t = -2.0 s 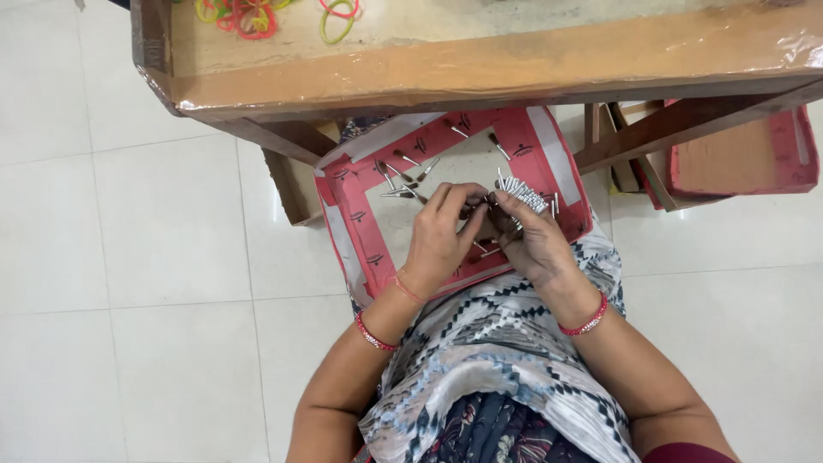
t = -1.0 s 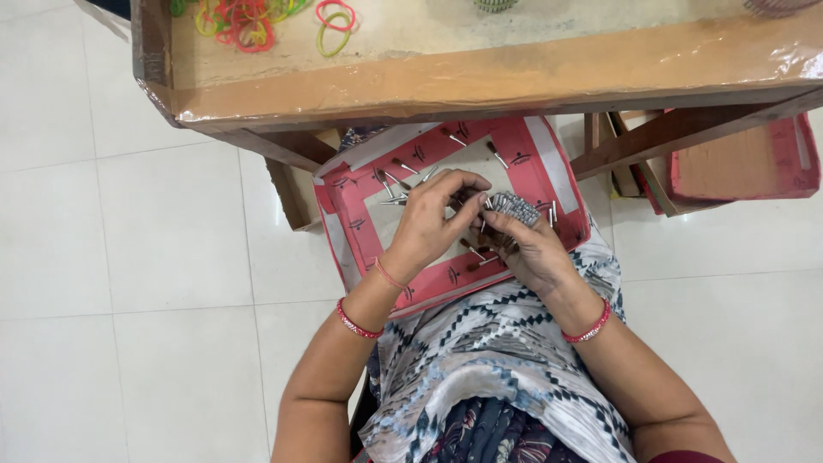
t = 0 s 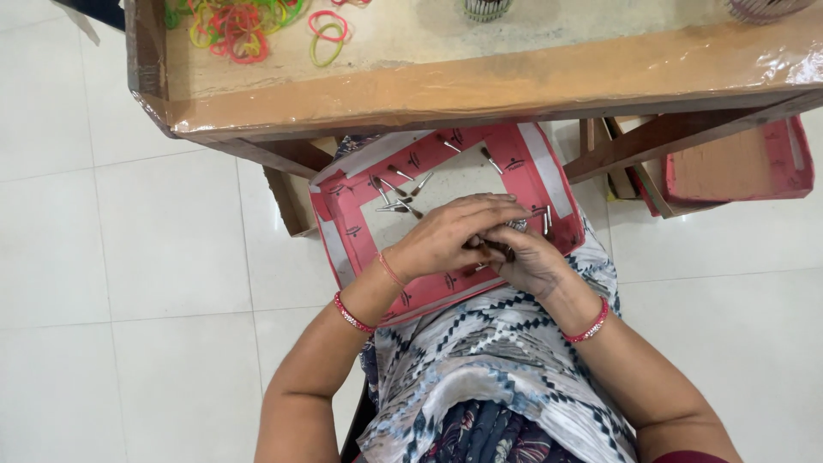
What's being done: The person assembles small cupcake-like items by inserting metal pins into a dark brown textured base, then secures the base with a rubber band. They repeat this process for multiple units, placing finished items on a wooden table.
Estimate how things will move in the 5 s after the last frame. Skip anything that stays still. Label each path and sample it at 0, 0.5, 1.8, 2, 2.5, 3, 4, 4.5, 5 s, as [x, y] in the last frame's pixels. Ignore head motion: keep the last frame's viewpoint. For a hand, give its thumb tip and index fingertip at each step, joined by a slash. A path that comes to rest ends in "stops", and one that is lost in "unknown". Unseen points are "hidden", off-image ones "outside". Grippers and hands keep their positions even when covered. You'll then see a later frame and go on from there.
small bundle of brown brush heads with metal ferrules: [507, 237] [545, 210] [537, 213] [538, 213] [593, 190] [530, 208] [499, 243] [513, 223] [494, 226]
single brush head with metal ferrule: [491, 159] [491, 159] [496, 185] hidden hidden hidden hidden hidden hidden
left hand: [497, 260]/[524, 213] [465, 183]/[478, 167] [489, 202]/[482, 192] [507, 217]/[504, 200] [529, 223]/[527, 204] [500, 210]/[497, 184] [495, 271]/[519, 215] [466, 176]/[472, 154] [390, 184]/[392, 171]
right hand: [490, 228]/[481, 226] [532, 201]/[531, 199] [528, 200]/[521, 197] [524, 203]/[514, 199] [580, 178]/[576, 174] [522, 197]/[508, 195] [479, 241]/[472, 221] [501, 214]/[499, 211] [483, 221]/[481, 219]

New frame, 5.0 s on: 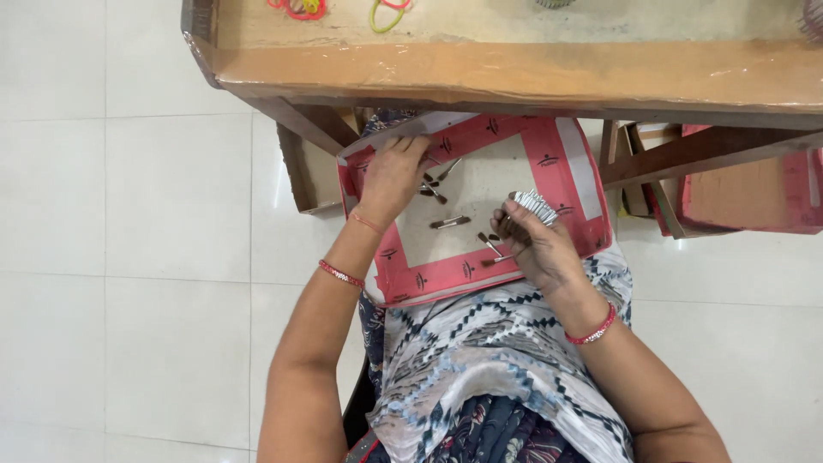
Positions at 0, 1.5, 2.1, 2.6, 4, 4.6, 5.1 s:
small bundle of brown brush heads with metal ferrules: [525, 213] [500, 220] [492, 224] [500, 217] [513, 212] [536, 203] [541, 207]
single brush head with metal ferrule: hidden [391, 180] [391, 180] [409, 181] hidden hidden hidden
left hand: [423, 159]/[427, 146] [468, 231]/[478, 213] [453, 227]/[461, 206] [407, 191]/[407, 176] [455, 213]/[452, 195] [451, 197]/[447, 182] [510, 222]/[524, 201]
right hand: [515, 207]/[512, 206] [491, 210]/[486, 209] [485, 208]/[474, 212] [484, 210]/[487, 205] [497, 206]/[501, 200] [518, 198]/[518, 197] [534, 194]/[523, 203]

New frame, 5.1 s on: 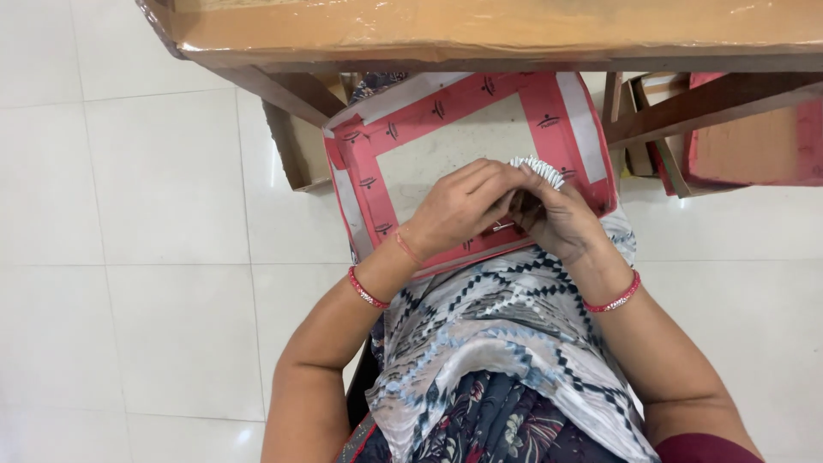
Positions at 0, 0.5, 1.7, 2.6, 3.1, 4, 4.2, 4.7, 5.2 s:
small bundle of brown brush heads with metal ferrules: [538, 183] [570, 172] [575, 175] [525, 215] [514, 208] [512, 217] [513, 218] [515, 222] [500, 213]
left hand: [505, 200]/[518, 176] [490, 218]/[512, 198] [505, 180]/[509, 166] [523, 243]/[555, 196] [517, 250]/[542, 176] [512, 248]/[535, 191] [513, 248]/[535, 199] [505, 272]/[526, 191] [490, 245]/[507, 184]
right hand: [529, 170]/[518, 179] [551, 166]/[548, 164] [555, 170]/[552, 163] [498, 215]/[492, 188] [498, 214]/[490, 204] [487, 222]/[477, 197] [488, 224]/[477, 201] [502, 217]/[488, 205] [487, 222]/[477, 204]

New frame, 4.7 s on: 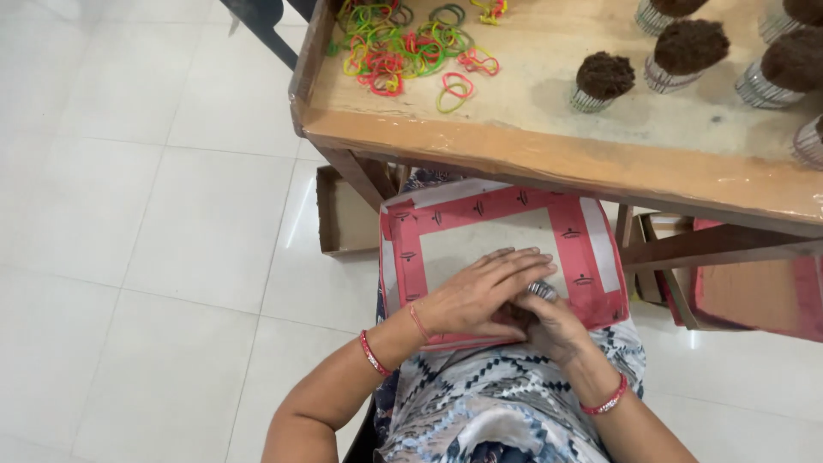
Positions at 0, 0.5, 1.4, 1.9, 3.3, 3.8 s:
small bundle of brown brush heads with metal ferrules: [534, 298] [522, 288] [531, 303] [550, 263] [535, 266] [525, 277]
dark green rubber band: hidden hidden hidden hidden [497, 244] [484, 273]
left hand: [523, 339]/[551, 270] [512, 313]/[533, 263] [526, 321]/[558, 276] [552, 246]/[574, 191] [487, 238]/[495, 221] [451, 280]/[470, 265]
right hand: [520, 295]/[508, 283] [509, 295]/[501, 278] [512, 295]/[504, 273] [530, 273]/[522, 264] [506, 278]/[510, 270] [498, 293]/[497, 286]

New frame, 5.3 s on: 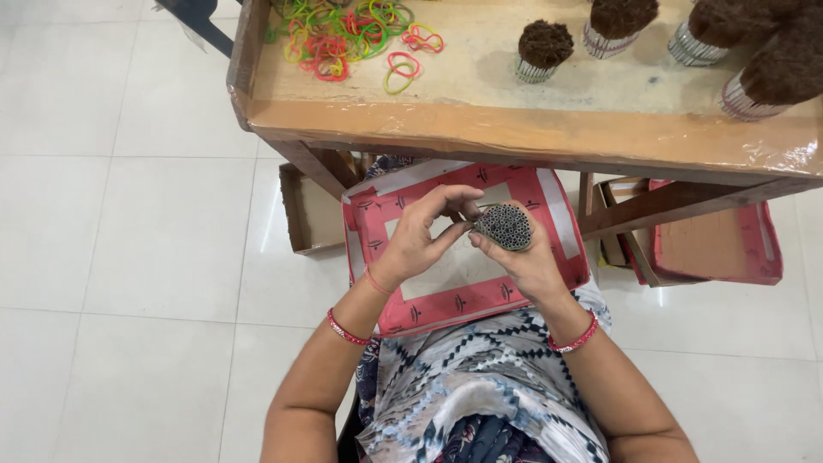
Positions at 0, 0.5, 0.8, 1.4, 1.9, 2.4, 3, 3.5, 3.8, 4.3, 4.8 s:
small bundle of brown brush heads with metal ferrules: [504, 228] [501, 236] [506, 235] [468, 72] [476, 58] [484, 43] [493, 47] [495, 48] [496, 49] [489, 37] [487, 48]
small bundle of brown brush heads with metal ferrules: [543, 50] [543, 50] [543, 50] [543, 50] [560, 30] [581, 25] outside stops
left hand: [466, 227]/[477, 194] [491, 273]/[515, 207] [498, 259]/[520, 213] [476, 100]/[459, 37] outside [509, 51]/[499, 19] [517, 80]/outside [516, 38]/[521, 22] [503, 66]/[508, 29] [503, 41]/[509, 10] [497, 76]/[508, 22]
right hand: [475, 239]/[487, 225] [474, 252]/[478, 217] [474, 243]/[480, 205] [507, 76]/[502, 55] [550, 68]/[555, 15] [580, 59]/[602, 17] [557, 76]/[562, 40] [541, 52]/[532, 21] [563, 57]/[558, 35] [559, 57]/[556, 44] [558, 58]/[556, 48]

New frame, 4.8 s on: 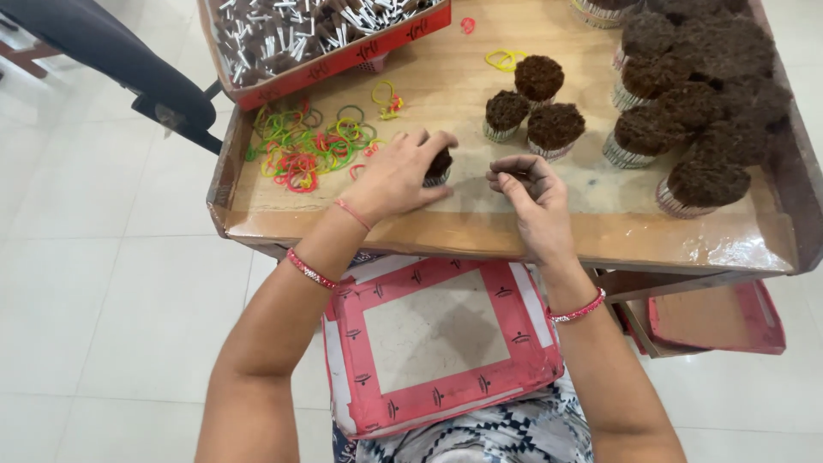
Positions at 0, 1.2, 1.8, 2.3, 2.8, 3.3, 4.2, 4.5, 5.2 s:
small bundle of brown brush heads with metal ferrules: [436, 166] [437, 169] [421, 133] [417, 80] stops
thick bundle of brown brush heads: [554, 130] [554, 130] [554, 130] [554, 130] [554, 130] [554, 130] [466, 194] [471, 189] [488, 192]
thick bundle of brown brush heads: [538, 80] [538, 80] [538, 80] [538, 80] [546, 77] [514, 127] [454, 151] [456, 148] [504, 158]
thick bundle of brown brush heads: [640, 136] [640, 136] [640, 136] [640, 136] [640, 136] [606, 128] [501, 155] [499, 148] [526, 163]
left hand: [446, 193]/[451, 146] [452, 194]/[452, 159] [435, 162]/[439, 141] [492, 86]/[489, 46] [559, 70]/[545, 43] [531, 128]/[531, 117] [455, 223]/[439, 119] [462, 223]/[441, 122] [541, 139]/[530, 103]
right hand: [502, 177]/[499, 166] [502, 176]/[498, 147] [509, 179]/[505, 165] [533, 174]/[597, 119] [552, 170]/[603, 123] [589, 158]/[621, 104] [477, 221]/[541, 134] [483, 219]/[527, 130] [480, 223]/[537, 138]

